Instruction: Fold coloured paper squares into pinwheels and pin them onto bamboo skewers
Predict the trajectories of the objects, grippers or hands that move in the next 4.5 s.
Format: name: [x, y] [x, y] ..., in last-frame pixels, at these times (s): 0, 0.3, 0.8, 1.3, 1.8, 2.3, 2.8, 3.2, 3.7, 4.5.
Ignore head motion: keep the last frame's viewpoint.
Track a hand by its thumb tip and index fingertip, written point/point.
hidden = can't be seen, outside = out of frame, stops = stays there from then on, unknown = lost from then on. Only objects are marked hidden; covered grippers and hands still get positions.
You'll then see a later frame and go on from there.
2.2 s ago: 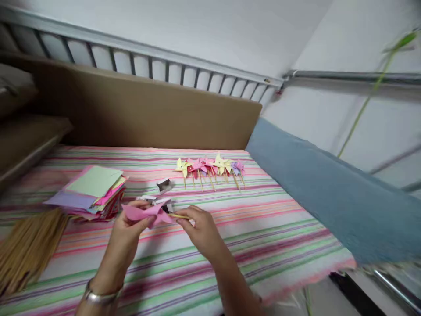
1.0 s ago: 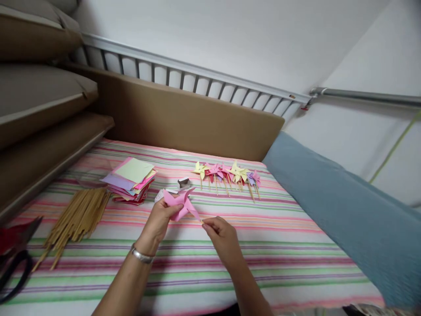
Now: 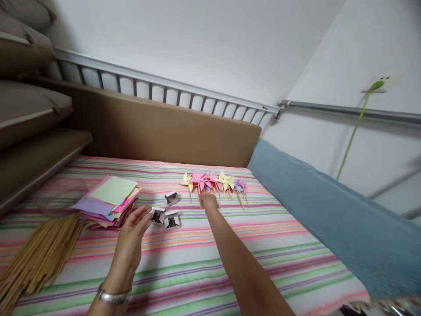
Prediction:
pale green paper square: [114, 190] [114, 190] [114, 190] [114, 190] [112, 191] [113, 189] [133, 188] [154, 213] [159, 215] [177, 207]
left hand: [151, 213]/[147, 206] [134, 210]/[130, 204] [92, 220]/[93, 214] [153, 247]/[159, 236] [144, 241]/[151, 234] [147, 242]/[154, 235] [123, 206]/[133, 204] [156, 218]/[157, 208] [161, 221]/[163, 213] [162, 216]/[169, 218]
right hand: [199, 189]/[200, 188] [199, 203]/[199, 203] [152, 243]/[148, 243] [117, 204]/[114, 201] [116, 207]/[117, 196] [120, 201]/[116, 203] [149, 194]/[143, 190] [177, 233]/[173, 220] [182, 227]/[178, 220] [190, 221]/[186, 219]

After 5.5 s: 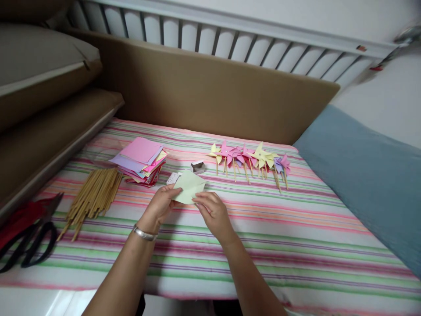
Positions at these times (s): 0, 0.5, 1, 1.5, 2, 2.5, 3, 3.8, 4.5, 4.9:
pale green paper square: [189, 187] [196, 189] [196, 192] [198, 202] [201, 203] [188, 190] [181, 187] [195, 189] [196, 190] [200, 201]
left hand: [186, 190]/[189, 187] [197, 193]/[197, 190] [196, 199]/[195, 190] [198, 202]/[196, 189] [191, 191]/[195, 192] [190, 189]/[188, 185] [182, 185]/[180, 181] [199, 192]/[197, 186] [202, 198]/[198, 187] [200, 204]/[199, 194]
right hand: [198, 203]/[192, 201] [199, 199]/[200, 201] [199, 200]/[205, 184] [202, 202]/[203, 185] [208, 200]/[207, 186] [205, 197]/[204, 184] [191, 210]/[184, 205] [201, 196]/[199, 198] [201, 196]/[201, 196] [204, 199]/[209, 180]

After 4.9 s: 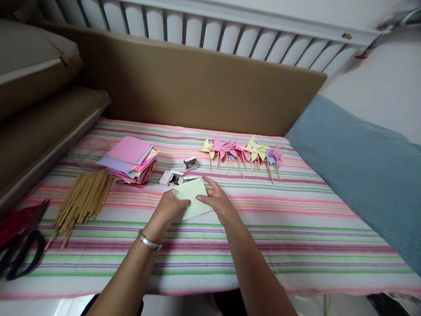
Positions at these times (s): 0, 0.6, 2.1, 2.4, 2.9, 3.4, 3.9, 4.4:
pale green paper square: [193, 197] [197, 189] [184, 186] [190, 189] [189, 188] [193, 199] [197, 193] [178, 187]
left hand: [193, 201]/[192, 191] [195, 194]/[193, 195] [183, 189]/[177, 190] [188, 193]/[185, 193] [190, 194]/[186, 193] [190, 201]/[186, 197] [193, 193]/[192, 188] [178, 187]/[176, 186]
right hand: [197, 196]/[201, 176] [197, 190]/[203, 178] [189, 198]/[185, 199] [193, 194]/[190, 195] [194, 194]/[191, 195] [194, 200]/[200, 175] [199, 192]/[204, 177] [201, 189]/[205, 178]

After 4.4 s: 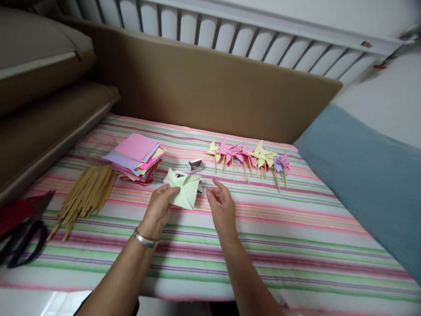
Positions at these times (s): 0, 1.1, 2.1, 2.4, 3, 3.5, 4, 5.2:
pale green paper square: [183, 188] [191, 194] [192, 196] [197, 207] [201, 195] [184, 190] [177, 187] [193, 194]
left hand: [183, 188]/[181, 187] [193, 197]/[191, 197] [193, 200]/[193, 197] [197, 211]/[195, 212] [202, 196]/[201, 190] [185, 190]/[184, 188] [178, 186]/[175, 185] [196, 199]/[195, 196]
right hand: [206, 193]/[211, 181] [196, 199]/[194, 200] [198, 198]/[205, 182] [200, 208]/[197, 184] [203, 194]/[211, 180] [201, 196]/[204, 183] [189, 207]/[184, 203] [197, 199]/[195, 200]

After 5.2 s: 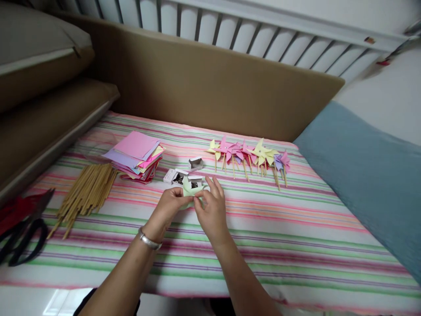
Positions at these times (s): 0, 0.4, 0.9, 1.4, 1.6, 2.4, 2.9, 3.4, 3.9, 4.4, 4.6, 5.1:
pale green paper square: [193, 192] [160, 175] [146, 173] [159, 176] [154, 174] [132, 166] [121, 163] [123, 163] [126, 163] [131, 164] stops
small white box of pins: [178, 177] [178, 177] [178, 177] [178, 177] [178, 177] [178, 177] [168, 174] [171, 168] stops
small white box of pins: [196, 183] [196, 183] [196, 183] [196, 183] [196, 183] [196, 183] [196, 183] [196, 183] [196, 183] [196, 183] [194, 185] [174, 184]
left hand: [196, 197]/[195, 194] [161, 175]/[160, 173] [147, 174]/[147, 172] [159, 176]/[161, 172] [153, 174]/[155, 170] [134, 167]/[131, 165] [121, 165]/[117, 163] [125, 164]/[120, 162] [127, 165]/[123, 161] [132, 166]/[129, 162] [134, 167]/[130, 165] [135, 166]/[132, 163]
right hand: [197, 197]/[195, 198] [210, 190]/[207, 189] [196, 186]/[196, 188] [192, 186]/[193, 186] [198, 185]/[195, 187] [179, 207]/[174, 207] [166, 179]/[166, 176] [168, 173]/[176, 166] [177, 169]/[174, 169] [203, 178]/[202, 177] [197, 186]/[198, 183] [181, 185]/[180, 182]

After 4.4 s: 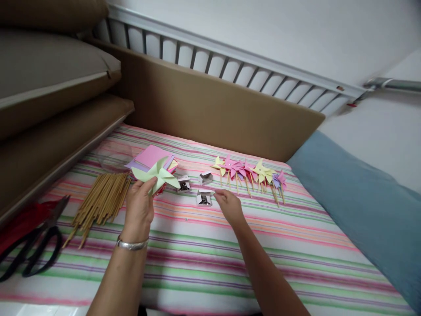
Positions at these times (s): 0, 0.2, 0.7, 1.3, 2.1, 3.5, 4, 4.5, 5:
pale green paper square: [157, 176] [158, 177] [159, 176] [165, 179] [168, 180] [212, 204] stops
small white box of pins: [205, 198] [201, 198] [183, 196] stops
small metal pin: [187, 220] [187, 220] [187, 220] [186, 217] [187, 215] [214, 210] stops
left hand: [158, 178]/[154, 174] [160, 179]/[155, 177] [161, 178]/[157, 175] [167, 180]/[164, 179] [170, 181]/[168, 178] [217, 208]/[217, 201] stops
right hand: [212, 192]/[211, 191] [206, 200]/[206, 197] [190, 198]/[188, 194] [190, 215]/[184, 216] [190, 212]/[187, 214] [217, 211]/[215, 210] stops

